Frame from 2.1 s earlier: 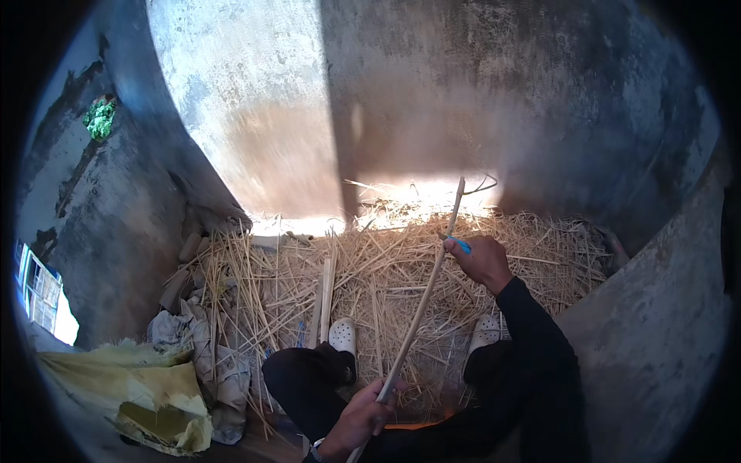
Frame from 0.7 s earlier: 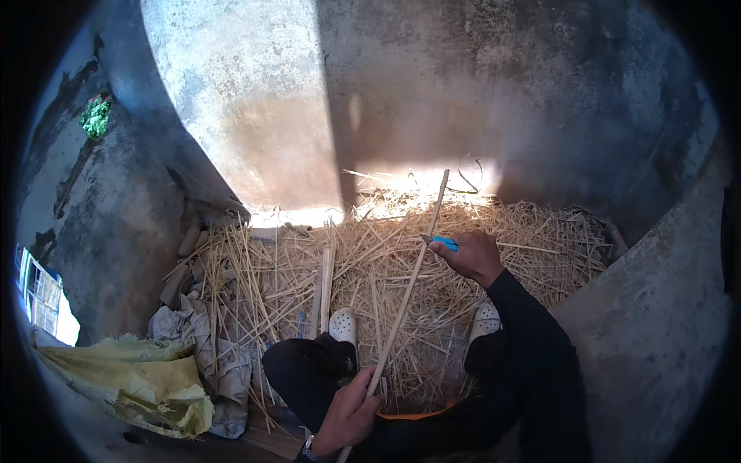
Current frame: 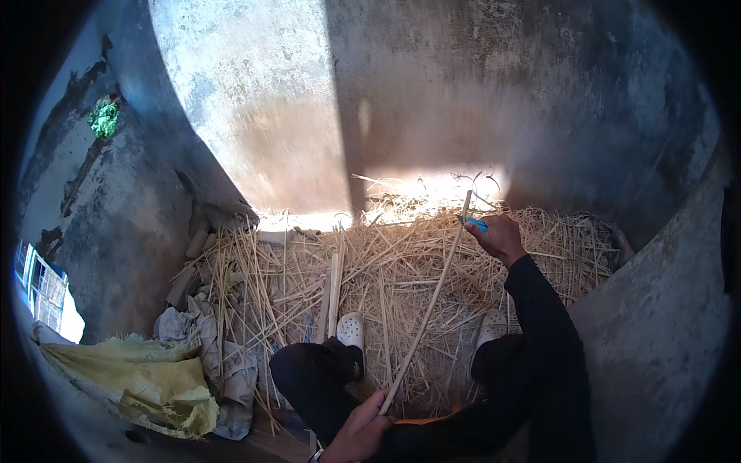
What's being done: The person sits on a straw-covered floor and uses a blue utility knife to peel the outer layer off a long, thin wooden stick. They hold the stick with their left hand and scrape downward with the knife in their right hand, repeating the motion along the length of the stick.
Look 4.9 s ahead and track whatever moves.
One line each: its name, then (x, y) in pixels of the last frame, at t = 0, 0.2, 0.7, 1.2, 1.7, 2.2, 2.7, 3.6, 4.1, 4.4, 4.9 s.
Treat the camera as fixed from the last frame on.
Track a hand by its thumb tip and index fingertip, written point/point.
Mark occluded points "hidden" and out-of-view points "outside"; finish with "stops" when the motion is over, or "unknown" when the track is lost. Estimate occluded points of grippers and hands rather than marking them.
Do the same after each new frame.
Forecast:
long flat wooden stick: (431, 308) (437, 307) (430, 320) (421, 306) (420, 272) (420, 269) (426, 271) (456, 300) (419, 279) (421, 282) (426, 283)
blue utility knife: (476, 223) (487, 222) (478, 229) (470, 234) (444, 262) (441, 271) (451, 259) (508, 220) (445, 265) (445, 263) (453, 256)
left hand: (393, 415)/(398, 394) (394, 421)/(404, 401) (384, 408)/(411, 398) (414, 314)/(425, 331) (412, 285)/(427, 298) (416, 291)/(428, 283) (424, 296)/(433, 290) (439, 338)/(450, 332) (413, 309)/(424, 301) (415, 313)/(426, 305) (419, 317)/(427, 309)
right hand: (465, 225)/(486, 238) (476, 217)/(495, 236) (467, 225)/(474, 248) (459, 231)/(463, 237) (443, 271)/(450, 257) (429, 278)/(455, 277) (437, 268)/(465, 265) (493, 217)/(513, 234) (430, 272)/(461, 272) (433, 271)/(461, 272) (436, 266)/(463, 265)

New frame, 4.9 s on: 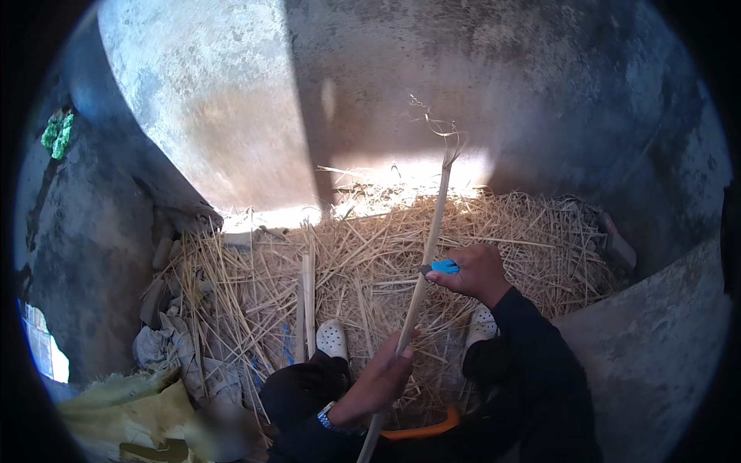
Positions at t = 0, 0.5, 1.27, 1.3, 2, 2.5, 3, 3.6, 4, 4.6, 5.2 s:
long flat wooden stick: (416, 306) (429, 313) (442, 328) (442, 328) (409, 310) (420, 313) (440, 322) (412, 309) (404, 311) stops
blue utility knife: (443, 266) (465, 240) (490, 220) (491, 223) (440, 274) (461, 234) (494, 218) (441, 278) (427, 290) (424, 297) (430, 288)
left hand: (412, 349)/(418, 334) (422, 365)/(428, 345) (432, 376)/(442, 362) (429, 374)/(440, 362) (402, 347)/(410, 330) (415, 362)/(416, 336) (427, 370)/(435, 350) (398, 345)/(411, 331) (401, 349)/(402, 325) (402, 356)/(398, 329) (405, 360)/(397, 328)
right hand: (426, 281)/(455, 274) (449, 249)/(479, 246) (489, 204)/(500, 240) (485, 206)/(497, 242) (424, 285)/(452, 284) (443, 244)/(472, 255) (481, 213)/(503, 234) (425, 294)/(454, 293) (412, 305)/(445, 296) (413, 299)/(445, 298) (420, 290)/(451, 286)

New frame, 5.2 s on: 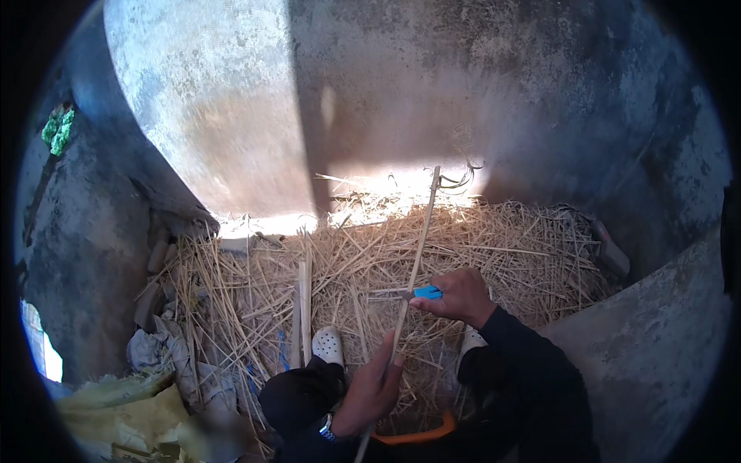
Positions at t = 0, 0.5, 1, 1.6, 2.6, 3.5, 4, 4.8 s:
long flat wooden stick: (403, 313) (430, 328) (417, 312) (398, 301) (421, 314) (439, 326) (393, 315) (401, 318)
blue utility knife: (426, 293) (490, 224) (459, 246) (422, 303) (459, 240) (489, 225) (432, 302) (433, 283)
left hand: (402, 363)/(394, 333) (415, 377)/(411, 349) (399, 352)/(419, 352) (393, 330)/(401, 338) (411, 354)/(406, 357) (430, 371)/(425, 374) (394, 344)/(400, 343) (397, 355)/(402, 357)
right hand: (416, 295)/(446, 291) (472, 226)/(494, 238) (445, 246)/(449, 263) (410, 317)/(441, 306) (437, 251)/(467, 259) (476, 221)/(493, 239) (420, 310)/(451, 307) (418, 296)/(449, 292)

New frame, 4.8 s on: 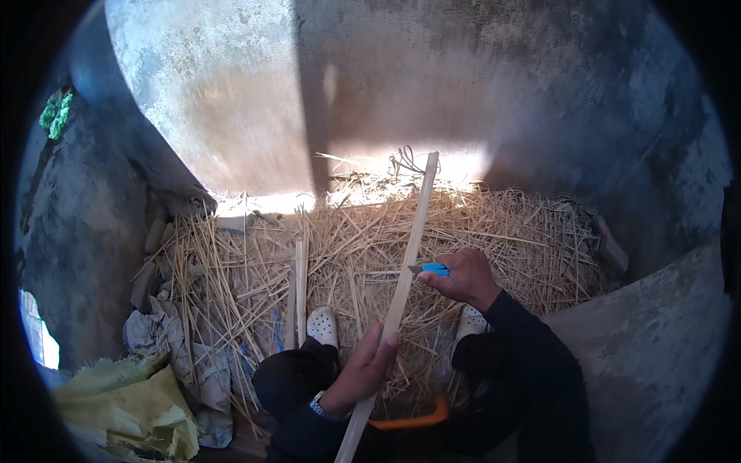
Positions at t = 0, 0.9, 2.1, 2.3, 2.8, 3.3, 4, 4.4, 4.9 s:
long flat wooden stick: (398, 303) (403, 307) (433, 331) (436, 333) (434, 307) (423, 298) (436, 312) (458, 323) (433, 305)
blue utility knife: (433, 269) (430, 273) (486, 214) (493, 216) (479, 230) (461, 249) (482, 225) (512, 208) hidden
left hand: (393, 340)/(398, 342) (397, 347)/(400, 348) (421, 372)/(422, 378) (428, 379)/(423, 384) (435, 338)/(433, 339) (426, 325)/(426, 329) (433, 345)/(429, 347) (446, 363)/(443, 360) (428, 344)/(428, 344)
right hand: (417, 282)/(448, 279) (417, 282)/(447, 277) (467, 226)/(490, 233) (481, 212)/(498, 229) (482, 226)/(486, 258) (444, 267)/(469, 264) (463, 235)/(486, 235) (495, 209)/(511, 217) (477, 226)/(492, 257)

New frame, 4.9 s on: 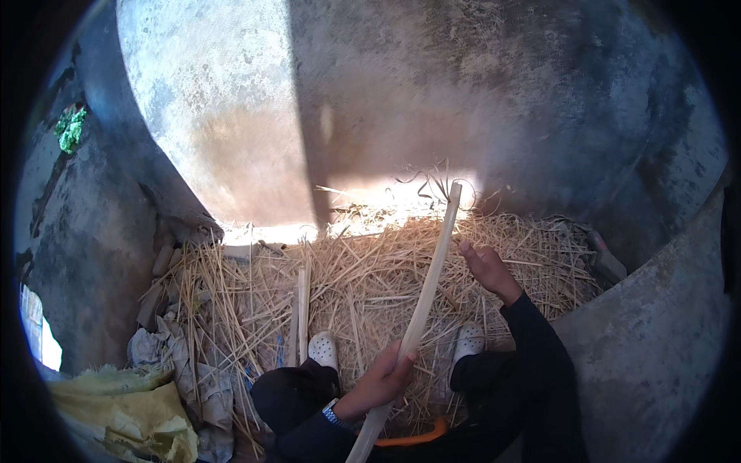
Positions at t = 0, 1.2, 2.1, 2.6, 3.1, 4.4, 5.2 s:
long flat wooden stick: (419, 319) (408, 315) (427, 329) (413, 317) (400, 315) (409, 326) (398, 320)
blue utility knife: hidden (440, 270) (478, 235) (463, 264) (432, 279) (446, 262) (425, 290)
left hand: (415, 355)/(416, 356) (406, 352)/(404, 353) (419, 378)/(417, 375) (418, 334)/(418, 338) (405, 339)/(404, 339) (411, 351)/(406, 348) (398, 351)/(399, 354)
right hand: (459, 245)/(477, 274) (429, 274)/(458, 271) (467, 231)/(488, 249) (446, 266)/(466, 278) (421, 287)/(449, 285) (432, 274)/(459, 265) (415, 299)/(447, 295)

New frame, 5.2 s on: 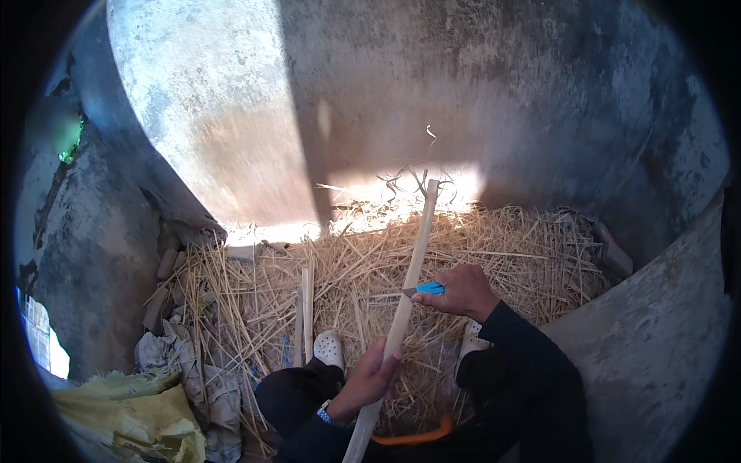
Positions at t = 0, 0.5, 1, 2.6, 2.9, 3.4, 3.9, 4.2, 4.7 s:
long flat wooden stick: (401, 319) (405, 324) (410, 330) (422, 342) (420, 338) (426, 346) (407, 339) (393, 331) (393, 335)
blue utility knife: (428, 288) (437, 267) (445, 262) (472, 231) (457, 251) (470, 236) (466, 261) (417, 311) (416, 307)
left hand: (401, 351)/(403, 354) (403, 365)/(400, 361) (408, 368)/(402, 363) (416, 397)/(415, 391) (415, 394)/(413, 390) (416, 403)/(410, 393) (407, 375)/(412, 369) (394, 370)/(401, 351) (395, 372)/(402, 353)
right hand: (418, 298)/(450, 293) (423, 277)/(452, 277) (431, 276)/(460, 266) (460, 237)/(481, 248) (444, 258)/(467, 266) (456, 237)/(478, 247) (446, 260)/(475, 277) (406, 324)/(438, 308) (404, 330)/(440, 308)

